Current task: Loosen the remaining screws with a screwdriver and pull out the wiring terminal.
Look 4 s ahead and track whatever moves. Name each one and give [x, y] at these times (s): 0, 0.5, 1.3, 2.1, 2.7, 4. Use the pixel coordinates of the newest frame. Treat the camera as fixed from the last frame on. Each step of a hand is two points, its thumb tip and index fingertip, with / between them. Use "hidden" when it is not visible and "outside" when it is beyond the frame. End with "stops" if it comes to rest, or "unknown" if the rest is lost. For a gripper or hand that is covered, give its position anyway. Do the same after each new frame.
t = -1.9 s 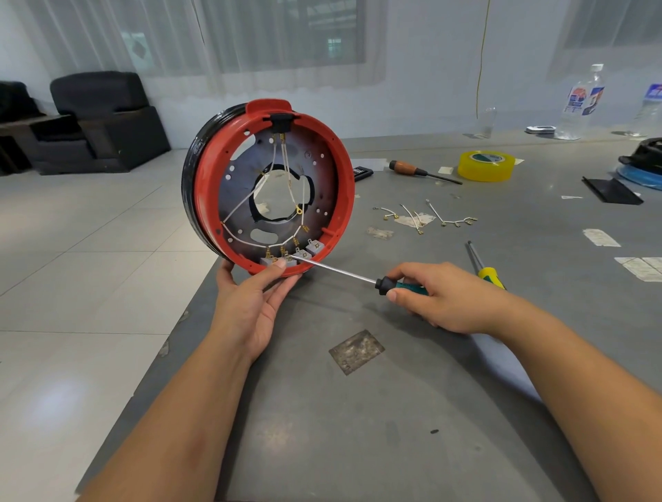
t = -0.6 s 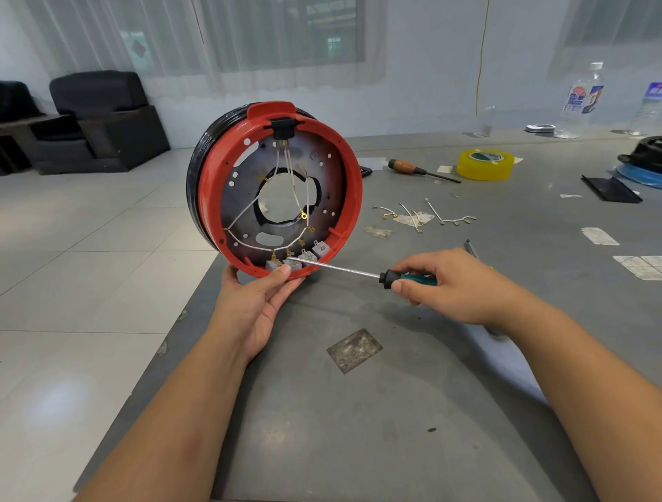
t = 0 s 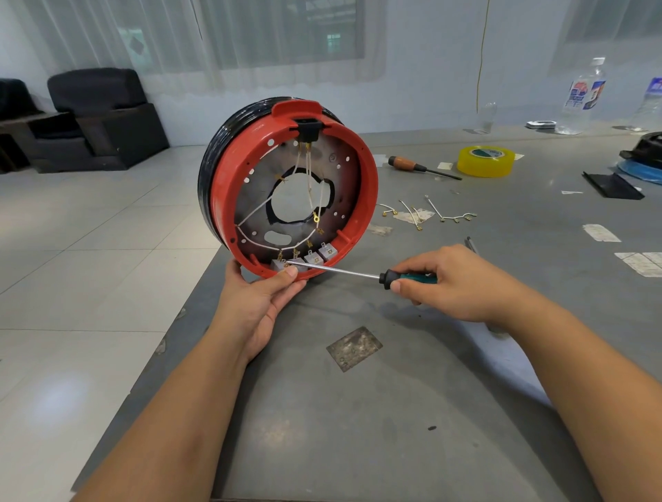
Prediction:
round red and black appliance base: [291, 189] [260, 184] [251, 184] [254, 185] [264, 185] [302, 188]
teal and black screwdriver: [388, 278] [370, 286] [368, 285] [361, 289] [401, 240] [411, 275]
left hand: [296, 274]/[264, 247] [284, 265]/[257, 251] [281, 262]/[258, 251] [280, 259]/[260, 251] [284, 257]/[260, 248] [302, 256]/[279, 249]
right hand: [392, 280]/[384, 278] [377, 288]/[371, 286] [375, 288]/[369, 286] [368, 293]/[364, 290] [404, 247]/[401, 258] [402, 282]/[421, 276]

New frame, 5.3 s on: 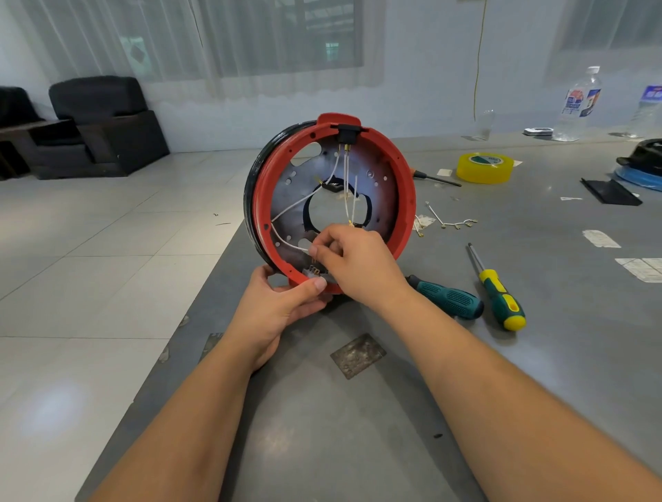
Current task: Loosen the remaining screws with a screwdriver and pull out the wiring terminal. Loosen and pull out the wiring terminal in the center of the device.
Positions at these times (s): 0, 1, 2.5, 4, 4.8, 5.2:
round red and black appliance base: [331, 202] [308, 202] [329, 221] [308, 202] [274, 202] [268, 203]
teal and black screwdriver: [414, 283] [414, 283] [414, 283] [414, 283] [408, 280] [409, 261]
left hand: [325, 281]/[294, 261] [308, 266]/[291, 260] [239, 226]/[268, 236] [283, 259]/[285, 260] [269, 255]/[264, 258] [266, 252]/[259, 257]
right hand: [313, 243]/[315, 250] [347, 243]/[361, 265] [397, 220]/[395, 221] [357, 237]/[367, 212] [408, 288]/[423, 290] [419, 271]/[424, 249]

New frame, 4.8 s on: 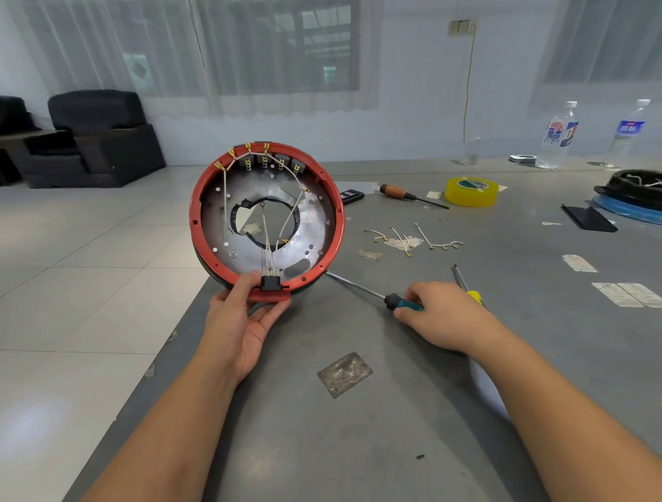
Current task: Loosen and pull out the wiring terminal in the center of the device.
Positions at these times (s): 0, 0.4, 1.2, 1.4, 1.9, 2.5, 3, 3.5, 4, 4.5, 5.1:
round red and black appliance base: [267, 220] [261, 222] [277, 222] [282, 223] [285, 222] [285, 222] [290, 222] stops
teal and black screwdriver: [392, 301] [391, 284] [407, 256] [412, 250] [405, 256] [403, 257] [402, 264] [402, 265] [402, 269] [403, 273] [402, 279]
left hand: [260, 273]/[255, 275] [257, 270]/[250, 274] [272, 284]/[257, 277] [274, 287]/[256, 279] [276, 286]/[256, 277] [275, 288]/[258, 278] [274, 288]/[265, 274] stops
right hand: [395, 307]/[409, 310] [405, 291]/[411, 270] [432, 250]/[450, 223] [436, 246]/[462, 219] [427, 247]/[450, 221] [426, 245]/[448, 222] [425, 252]/[443, 238] [426, 252]/[441, 241] [422, 256]/[438, 244] [423, 258]/[436, 249] [413, 275]/[427, 265]

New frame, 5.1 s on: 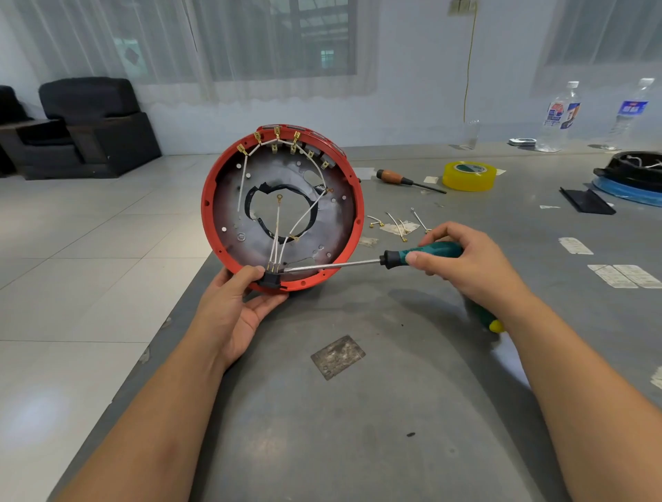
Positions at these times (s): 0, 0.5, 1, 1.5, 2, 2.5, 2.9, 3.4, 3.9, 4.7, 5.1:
round red and black appliance base: [282, 208] [299, 212] [292, 210] [290, 210] [282, 211] [262, 209] [267, 210] [271, 209] [267, 209] [252, 204] [253, 205]
teal and black screwdriver: [390, 259] [375, 271] [394, 270] [394, 275] [389, 276] [380, 280] stops
left hand: [264, 274]/[263, 262] [272, 275]/[268, 262] [269, 274]/[267, 264] [268, 273]/[264, 264] [265, 278]/[264, 272] [262, 276]/[259, 276] [263, 277]/[260, 275] [263, 278]/[257, 273] [262, 276]/[257, 270] [259, 277]/[244, 264] [260, 280]/[240, 264]
right hand: [406, 259]/[421, 248] [382, 277]/[369, 255] [395, 274]/[392, 263] [396, 277]/[392, 268] [394, 279]/[386, 268] [383, 284]/[377, 273] [385, 282]/[379, 272] [383, 284]/[379, 273] [381, 284]/[375, 266] stops

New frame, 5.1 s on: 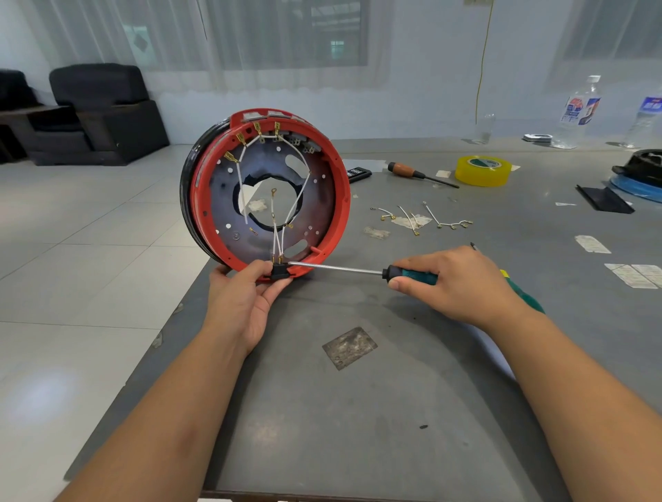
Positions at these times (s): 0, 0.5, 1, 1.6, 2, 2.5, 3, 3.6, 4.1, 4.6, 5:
round red and black appliance base: [267, 194] [278, 195] [271, 193] [261, 193] [287, 194] [295, 199] [300, 200] stops
teal and black screwdriver: [391, 273] [394, 271] [391, 276] [377, 277] [399, 267] [408, 261] [406, 262] [406, 256] [388, 261] [411, 264] [410, 260]
left hand: [273, 269]/[252, 253] [274, 271]/[252, 253] [272, 268]/[258, 253] [269, 266]/[262, 256] [279, 270]/[277, 262] [281, 274]/[276, 263] [283, 271]/[275, 256] [284, 272]/[271, 254] [286, 271]/[280, 260] stops
right hand: [394, 276]/[389, 260] [398, 277]/[390, 259] [392, 282]/[388, 268] [376, 286]/[379, 276] [403, 271]/[395, 259] [410, 265]/[399, 257] [409, 266]/[396, 257] [409, 263]/[396, 252] [389, 266]/[381, 257] [415, 271]/[405, 260] [417, 268]/[405, 256]

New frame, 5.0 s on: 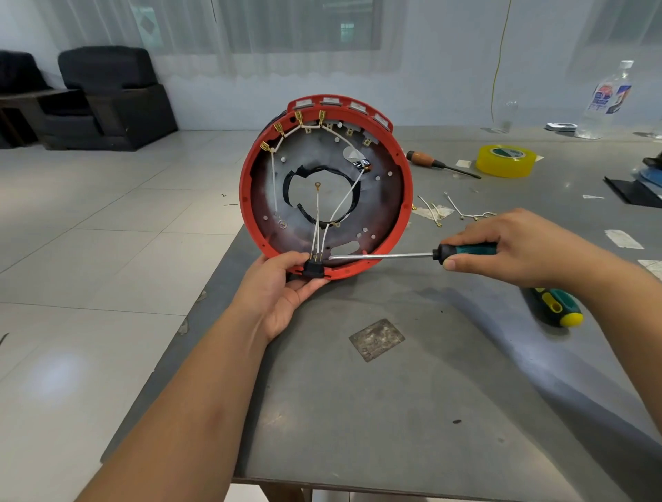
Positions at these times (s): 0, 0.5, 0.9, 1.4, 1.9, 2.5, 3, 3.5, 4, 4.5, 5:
round red and black appliance base: [326, 187] [328, 189] [314, 184] [299, 180] [308, 183] [307, 183] [302, 181] [295, 180] [303, 181] stops
teal and black screwdriver: [442, 253] [440, 252] [435, 267] [426, 273] [434, 265] [434, 260] [429, 278] [427, 278] [430, 267] [432, 263] [429, 275]
right hand: [451, 261]/[434, 248] [445, 261]/[430, 246] [440, 276]/[428, 260] [431, 279]/[421, 265] [441, 272]/[430, 260] [440, 269]/[426, 255] [436, 287]/[428, 274] [434, 286]/[426, 275] [439, 273]/[431, 265] [437, 270]/[429, 257] [433, 281]/[428, 271]

